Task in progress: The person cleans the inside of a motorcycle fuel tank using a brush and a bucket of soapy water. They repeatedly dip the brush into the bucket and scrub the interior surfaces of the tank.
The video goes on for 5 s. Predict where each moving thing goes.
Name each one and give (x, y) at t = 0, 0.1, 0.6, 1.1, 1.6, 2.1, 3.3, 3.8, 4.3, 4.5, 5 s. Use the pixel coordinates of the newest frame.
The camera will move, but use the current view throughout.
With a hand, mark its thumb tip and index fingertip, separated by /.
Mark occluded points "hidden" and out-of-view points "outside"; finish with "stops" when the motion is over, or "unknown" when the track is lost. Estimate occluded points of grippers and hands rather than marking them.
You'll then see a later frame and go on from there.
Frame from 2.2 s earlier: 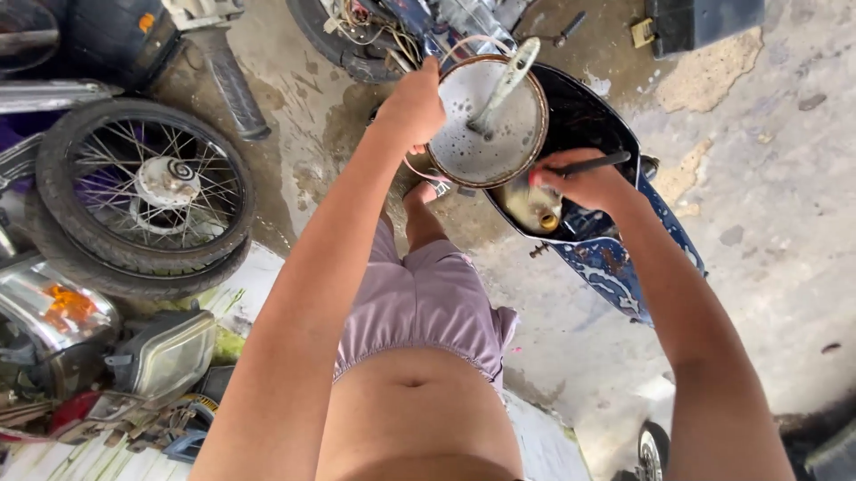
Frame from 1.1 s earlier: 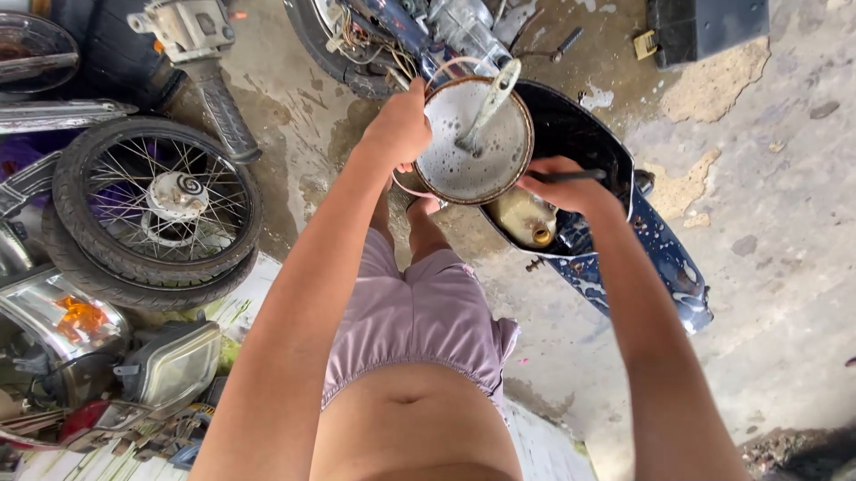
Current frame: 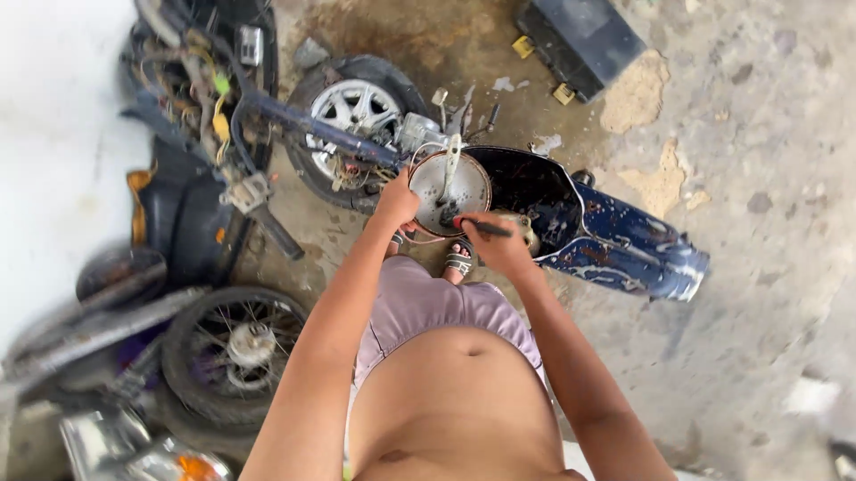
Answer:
small bucket of soapy water: (448, 194) (448, 198) (455, 191) (486, 192) (480, 196) (492, 213) (469, 183) (434, 173) stops
black-handled brush with red band: (476, 226) (470, 226) (528, 238) (480, 261) (495, 267) (500, 288) (485, 263) (484, 227) (485, 210) (483, 207) (479, 217)
left hand: (412, 196)/(407, 173) (412, 198)/(407, 176) (429, 173)/(442, 145) (463, 170)/(487, 146) (459, 165)/(493, 146) (476, 181)/(511, 168) (435, 168)/(451, 147) (401, 167)/(408, 142) stops
right hand: (466, 225)/(461, 219) (466, 223)/(463, 218) (535, 234)/(527, 232) (479, 258)/(477, 254) (494, 260)/(505, 251) (502, 281)/(509, 274) (480, 257)/(486, 249) (473, 222)/(476, 220) (473, 212)/(475, 212) stops

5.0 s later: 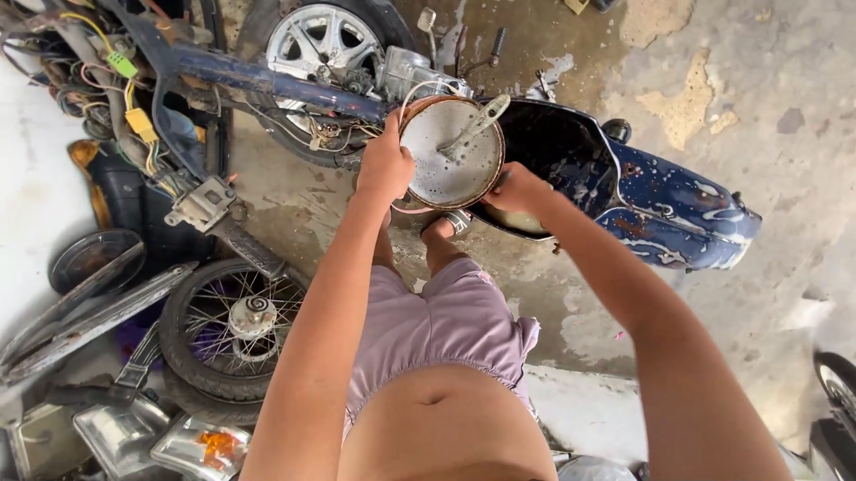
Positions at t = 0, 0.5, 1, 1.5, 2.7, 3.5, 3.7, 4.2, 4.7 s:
small bucket of soapy water: (449, 152) (451, 152) (452, 151) (453, 150) (443, 145) (445, 148) (445, 148) (438, 146) (431, 147)
black-handled brush with red band: (496, 188) (516, 205) (489, 206) (491, 203) (538, 224) (586, 184) (541, 198) (506, 215) (518, 134)
right hand: (491, 180)/(497, 181) (503, 216)/(501, 212) (481, 211)/(478, 208) (481, 211)/(480, 208) (555, 227)/(541, 218) (615, 191)/(589, 182) (551, 194)/(539, 196) (516, 227)/(509, 214) (515, 152)/(512, 148)

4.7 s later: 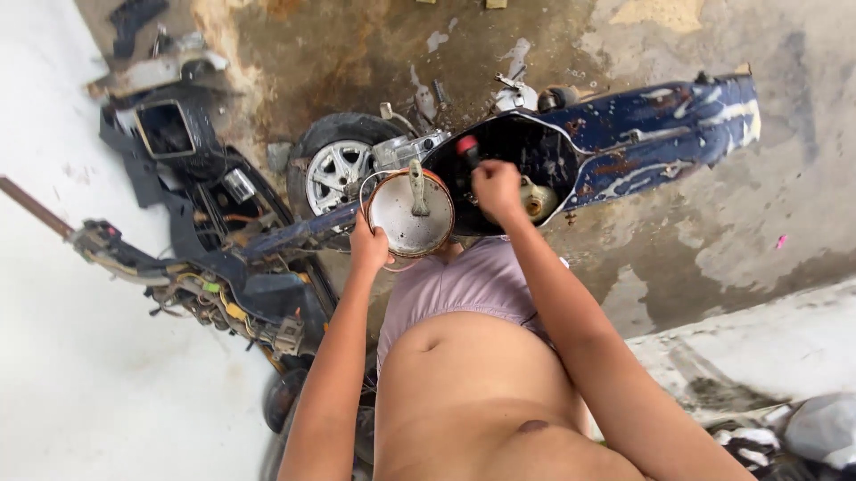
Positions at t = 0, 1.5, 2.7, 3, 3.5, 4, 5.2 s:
black-handled brush with red band: (472, 156) (523, 137) (477, 144) (516, 139) (532, 148) hidden (507, 150)
right hand: (478, 171)/(477, 168) (520, 151)/(522, 146) (474, 157)/(475, 150) (511, 142)/(517, 138) (531, 140)/(533, 138) (507, 146)/(509, 144) (507, 146)/(509, 145)

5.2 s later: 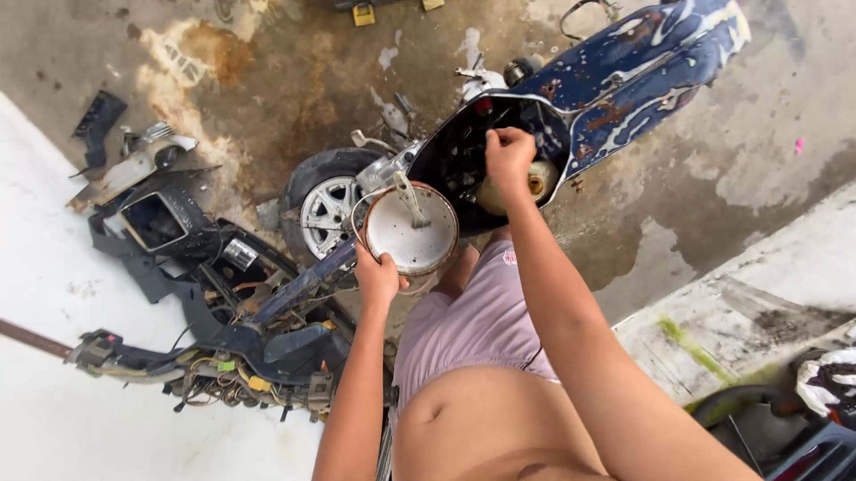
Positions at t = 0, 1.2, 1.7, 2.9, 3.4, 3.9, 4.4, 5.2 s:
small bucket of soapy water: (409, 228) (410, 229) (407, 231) (408, 247) stops
black-handled brush with red band: (492, 135) (466, 135) (445, 181) (429, 191) (442, 171) (443, 258) (463, 169) (447, 147)
left hand: (385, 259)/(365, 238) (384, 262)/(367, 239) (381, 264)/(363, 241) (392, 285)/(370, 275) (394, 281)/(370, 275) (394, 281)/(374, 267) (395, 282)/(373, 267) (395, 284)/(369, 272)
right hand: (491, 131)/(493, 129) (466, 151)/(466, 150) (445, 175)/(444, 175) (437, 195)/(436, 190) (452, 173)/(455, 176) (460, 266)/(462, 265) (475, 175)/(477, 175) (457, 157)/(456, 156)

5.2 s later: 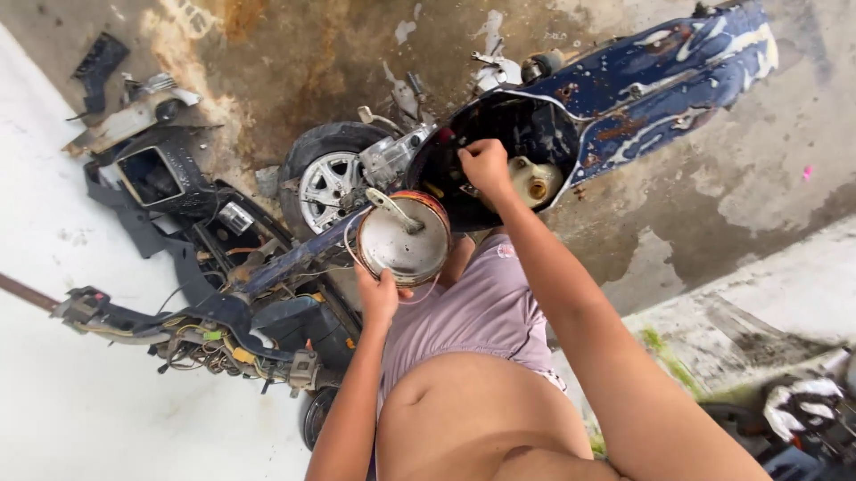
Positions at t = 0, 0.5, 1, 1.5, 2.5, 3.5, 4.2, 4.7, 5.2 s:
small bucket of soapy water: (403, 239) (399, 246) (401, 246) (399, 245) (404, 248) (412, 245) (404, 246) (412, 257) (411, 264)
black-handled brush with red band: (453, 142) (424, 175) (426, 188) (440, 166) (433, 169) (457, 155) (430, 168) (427, 184) (422, 193)
left hand: (386, 275)/(361, 259) (387, 285)/(362, 270) (388, 281)/(365, 269) (397, 284)/(365, 269) (394, 282)/(357, 270) (408, 283)/(369, 263) (403, 284)/(368, 264) (402, 288)/(370, 275) (400, 290)/(371, 283)
right hand: (462, 153)/(461, 152) (439, 178)/(438, 177) (435, 195)/(434, 191) (453, 180)/(451, 169) (445, 176)/(443, 178) (467, 161)/(461, 160) (440, 169)/(439, 172) (436, 186)/(434, 189) (430, 196)/(429, 195)

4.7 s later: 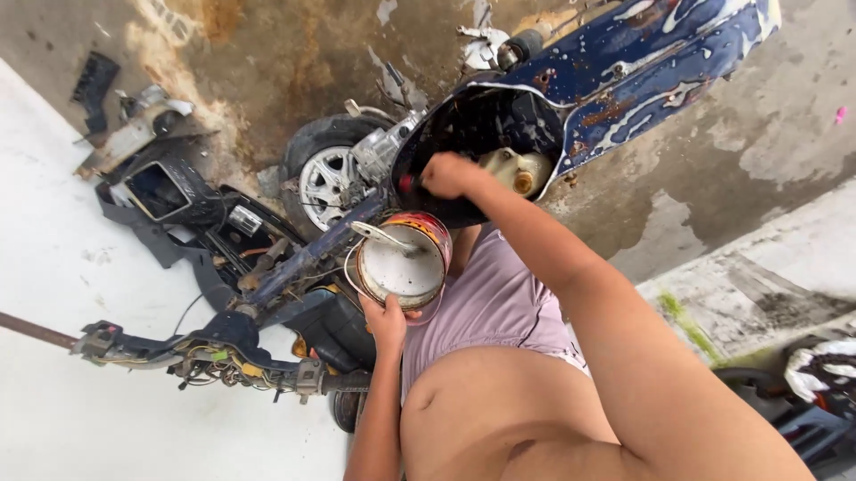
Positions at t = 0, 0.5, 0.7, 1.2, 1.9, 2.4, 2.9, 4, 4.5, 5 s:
black-handled brush with red band: (413, 182) (407, 191) (407, 189) (413, 259) (410, 187) (410, 193) (420, 184) (537, 132) (545, 138) (531, 149)
right hand: (422, 183)/(421, 185) (416, 194)/(416, 192) (416, 189)/(418, 192) (439, 274)/(444, 278) (423, 196)/(426, 198) (422, 200)/(422, 203) (437, 197)/(438, 183) (589, 131)/(577, 114) (586, 139)/(562, 111) (430, 189)/(433, 189)

